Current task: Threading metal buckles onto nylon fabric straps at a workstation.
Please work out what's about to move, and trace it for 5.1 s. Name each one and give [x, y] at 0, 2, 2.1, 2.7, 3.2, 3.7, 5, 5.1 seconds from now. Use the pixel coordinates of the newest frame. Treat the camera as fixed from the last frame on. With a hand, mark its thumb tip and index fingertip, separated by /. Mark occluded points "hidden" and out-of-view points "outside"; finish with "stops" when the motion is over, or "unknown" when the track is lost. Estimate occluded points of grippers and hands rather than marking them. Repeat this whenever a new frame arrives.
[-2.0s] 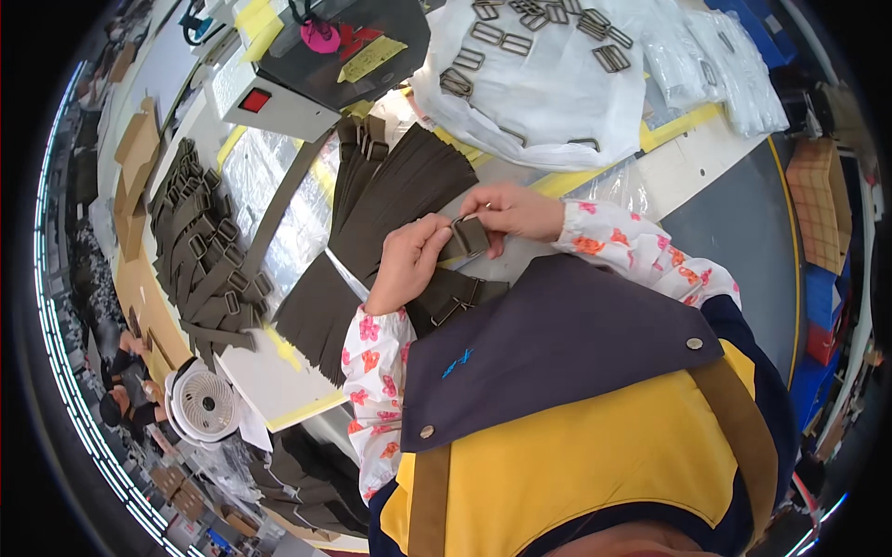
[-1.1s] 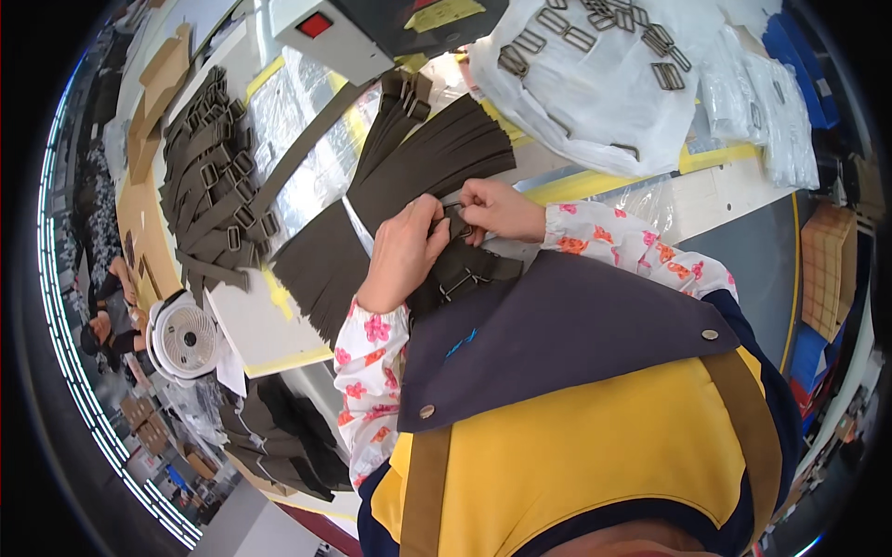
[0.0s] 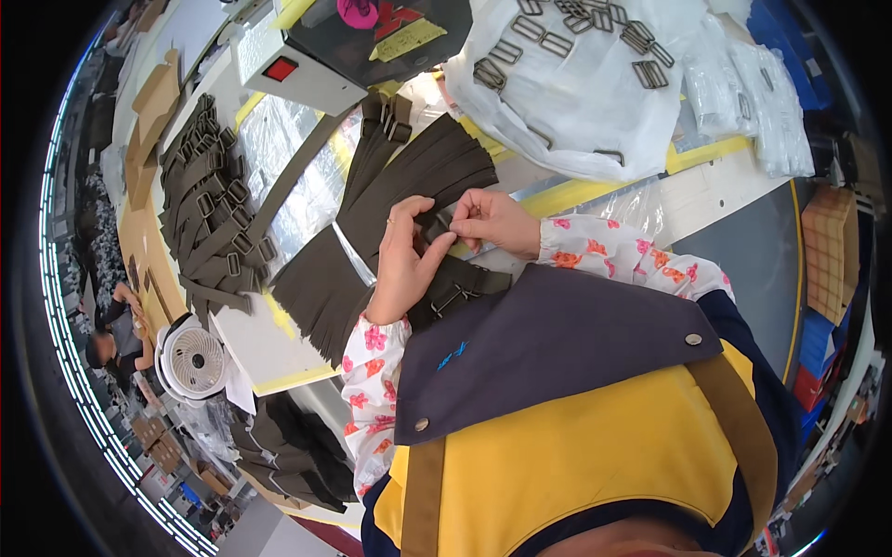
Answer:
olive nylon strap: hidden [472, 207] [465, 217] [461, 234] [437, 243] [468, 223] hidden hidden
metal slide buckle: hidden [502, 193] [485, 204] [460, 214] [433, 222] [456, 227] hidden hidden
left hand: [448, 231]/[433, 214] [462, 204]/[460, 197] [458, 206]/[460, 202] [452, 226]/[450, 213] [424, 232]/[415, 230] [460, 236]/[449, 221] [447, 201]/[447, 195] [448, 205]/[449, 201]
right hand: [456, 228]/[460, 223] [512, 182]/[506, 183] [492, 190]/[487, 195] [466, 210]/[464, 210] [442, 231]/[448, 227] [488, 222]/[489, 217] [506, 192]/[501, 174] [495, 200]/[488, 180]

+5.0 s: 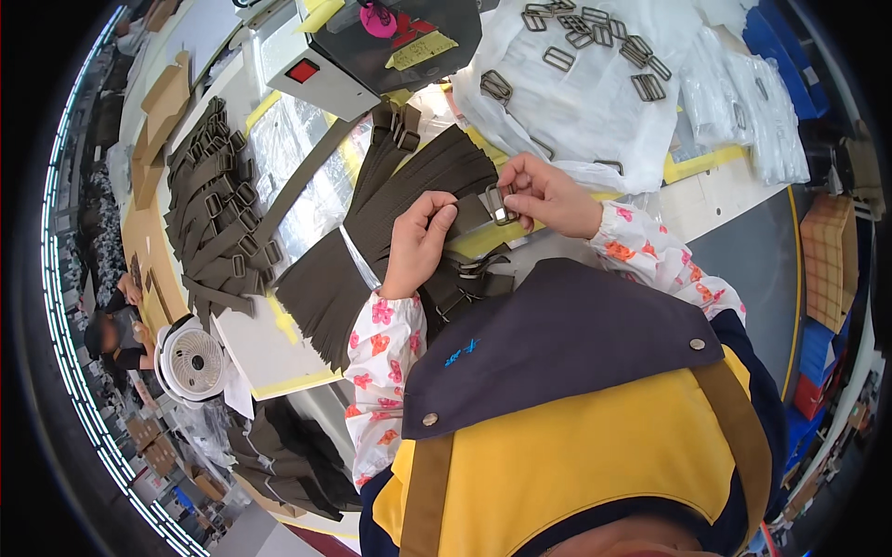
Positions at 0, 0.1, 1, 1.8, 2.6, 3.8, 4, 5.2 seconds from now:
olive nylon strap: [470, 214] [468, 218] [436, 251] [452, 242] hidden hidden hidden hidden
metal slide buckle: [498, 205] [492, 212] [441, 233] [449, 241] hidden hidden hidden hidden
olive nylon strap: hidden hidden hidden hidden [482, 220] [463, 238] [439, 242] [480, 242]
metal slide buckle: hidden hidden hidden hidden [602, 40] [463, 224] [437, 224] hidden
left hand: [452, 209]/[452, 204] [453, 213]/[453, 209] [425, 244]/[415, 242] [466, 246]/[453, 225] [458, 229]/[466, 207] [460, 238]/[457, 229] [431, 239]/[423, 243] [483, 247]/[479, 240]
right hand: [509, 201]/[504, 184] [498, 208]/[492, 189] [444, 233]/[453, 235] [469, 239]/[471, 228] [600, 31]/[613, 26] [456, 218]/[458, 211] [444, 225]/[452, 223] [523, 47]/[522, 41]

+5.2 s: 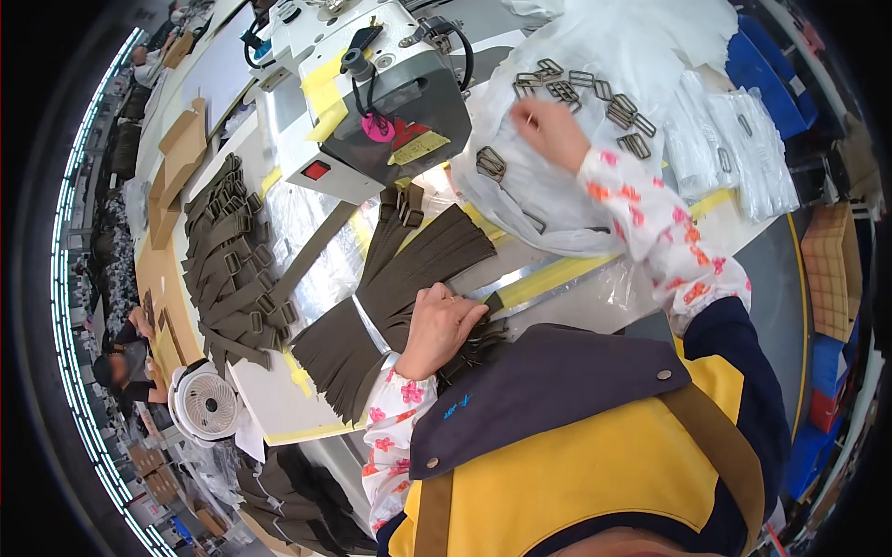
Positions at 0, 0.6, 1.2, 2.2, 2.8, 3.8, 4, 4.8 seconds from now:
olive nylon strap: hidden [463, 261] [475, 283] [458, 291] [439, 308] [485, 311] hidden hidden
metal slide buckle: hidden [525, 76] [519, 231] [458, 278] [437, 294] hidden hidden hidden
olive nylon strap: hidden hidden hidden hidden hidden hidden [474, 252] [475, 279]
metal slide buckle: hidden hidden hidden hidden hidden hidden [585, 76] [511, 250]
left hand: [483, 312]/[479, 305] [453, 302]/[454, 265] [457, 302]/[461, 286] [457, 289]/[456, 277] [433, 299]/[425, 300] [485, 318]/[475, 318] [464, 291]/[463, 256] [465, 276]/[463, 270]
right hand: [517, 119]/[516, 112] [531, 74]/[528, 68] [529, 232]/[522, 220] [464, 278]/[465, 276] [450, 297]/[453, 290] [518, 176]/[517, 169] [586, 74]/[581, 59] [511, 235]/[510, 240]

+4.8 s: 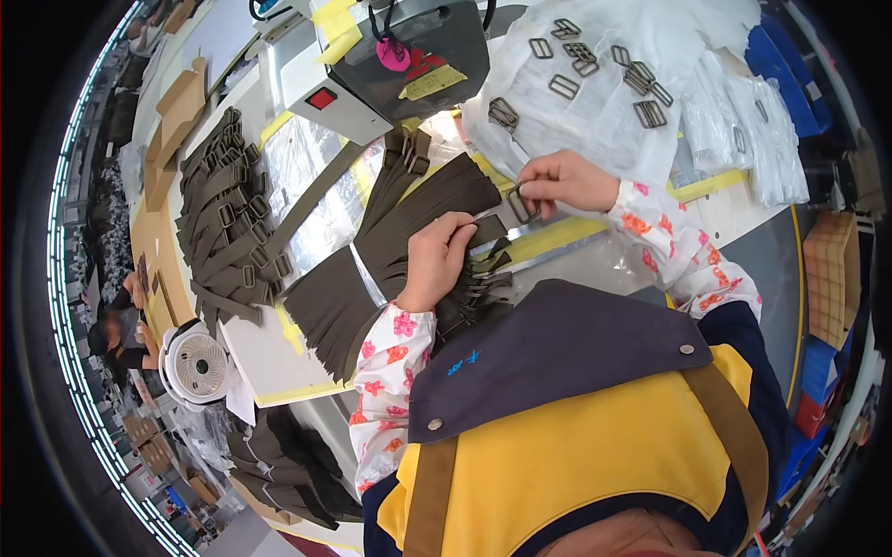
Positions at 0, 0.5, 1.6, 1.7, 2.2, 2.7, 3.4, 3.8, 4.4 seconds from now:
olive nylon strap: [482, 231] [466, 228] [445, 260] [445, 258] [490, 250] hidden hidden hidden hidden
metal slide buckle: [523, 203] [486, 218] [444, 242] [442, 241] hidden hidden hidden hidden hidden
olive nylon strap: hidden hidden hidden hidden hidden [480, 205] [488, 229] [467, 242] [473, 251]
metal slide buckle: hidden hidden hidden hidden hidden [578, 34] [535, 204] [488, 235] [470, 236]
left hand: [472, 228]/[470, 221] [450, 223]/[451, 219] [438, 249]/[427, 249] [443, 252]/[431, 251] [482, 258]/[474, 248] [467, 250]/[472, 212] [473, 233]/[470, 225] [458, 236]/[460, 232] [466, 248]/[465, 241]
right hand: [524, 187]/[522, 193] [486, 201]/[484, 209] [453, 246]/[461, 242] [452, 250]/[459, 244] [517, 214]/[518, 209] [576, 28]/[581, 25] [540, 197]/[537, 189] [494, 223]/[485, 211] [466, 232]/[467, 229]

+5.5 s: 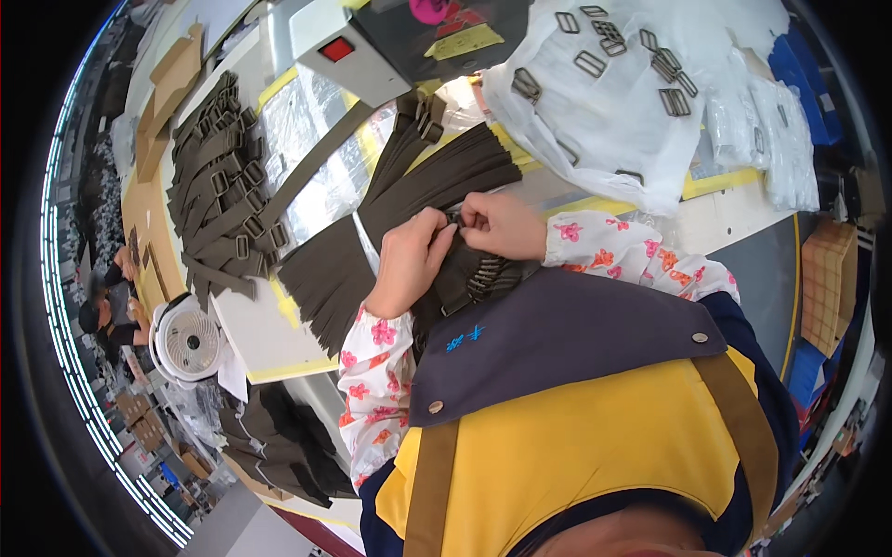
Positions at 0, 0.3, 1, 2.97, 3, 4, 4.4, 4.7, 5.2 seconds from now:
olive nylon strap: hidden hidden hidden [469, 226] [467, 225] [495, 224] hidden hidden hidden
metal slide buckle: hidden hidden hidden hidden hidden hidden [682, 76] [664, 86] [511, 187]
left hand: [453, 230]/[440, 227] [455, 224]/[445, 212] [479, 232]/[482, 215] [469, 230]/[468, 221] [462, 230]/[461, 222] [488, 236]/[486, 221] [464, 225]/[484, 192] [474, 211]/[480, 200] [463, 192]/[461, 189]
right hand: [464, 235]/[473, 225] [460, 233]/[466, 230] [566, 46]/[564, 39] [468, 210]/[473, 206] [465, 209]/[471, 205] [642, 83]/[643, 77] [688, 81]/[690, 82] [668, 88]/[655, 76] [516, 177]/[504, 163]

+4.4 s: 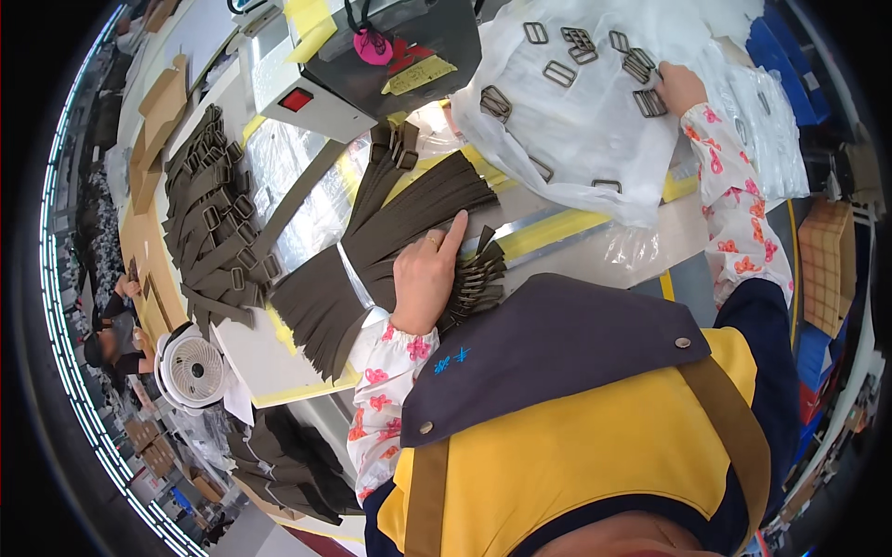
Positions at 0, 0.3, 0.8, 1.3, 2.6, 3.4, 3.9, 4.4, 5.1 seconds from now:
olive nylon strap: [470, 205] [478, 220] [457, 218] [459, 229] [480, 242] hidden hidden hidden hidden
metal slide buckle: [658, 74] [636, 88] [486, 208] [465, 218] hidden hidden hidden hidden hidden
olive nylon strap: hidden hidden hidden hidden hidden [480, 217] [454, 226] [451, 242] [424, 241]
metal slide buckle: hidden hidden hidden hidden [573, 35] [563, 127] [467, 212] [444, 226] [431, 242]
left hand: [445, 247]/[461, 213] [454, 232]/[459, 222] [439, 216]/[438, 213] [453, 232]/[454, 222] [475, 255]/[468, 251] [459, 227]/[460, 216] [440, 221]/[441, 215] [446, 246]/[439, 237] [424, 242]/[417, 230]
right hand: [664, 78]/[666, 79] [640, 90]/[626, 78] [489, 198]/[478, 184] [461, 222]/[456, 214] [563, 43]/[573, 40] [573, 128]/[559, 126] [470, 202]/[462, 199] [441, 223]/[444, 219] [444, 238]/[449, 235]

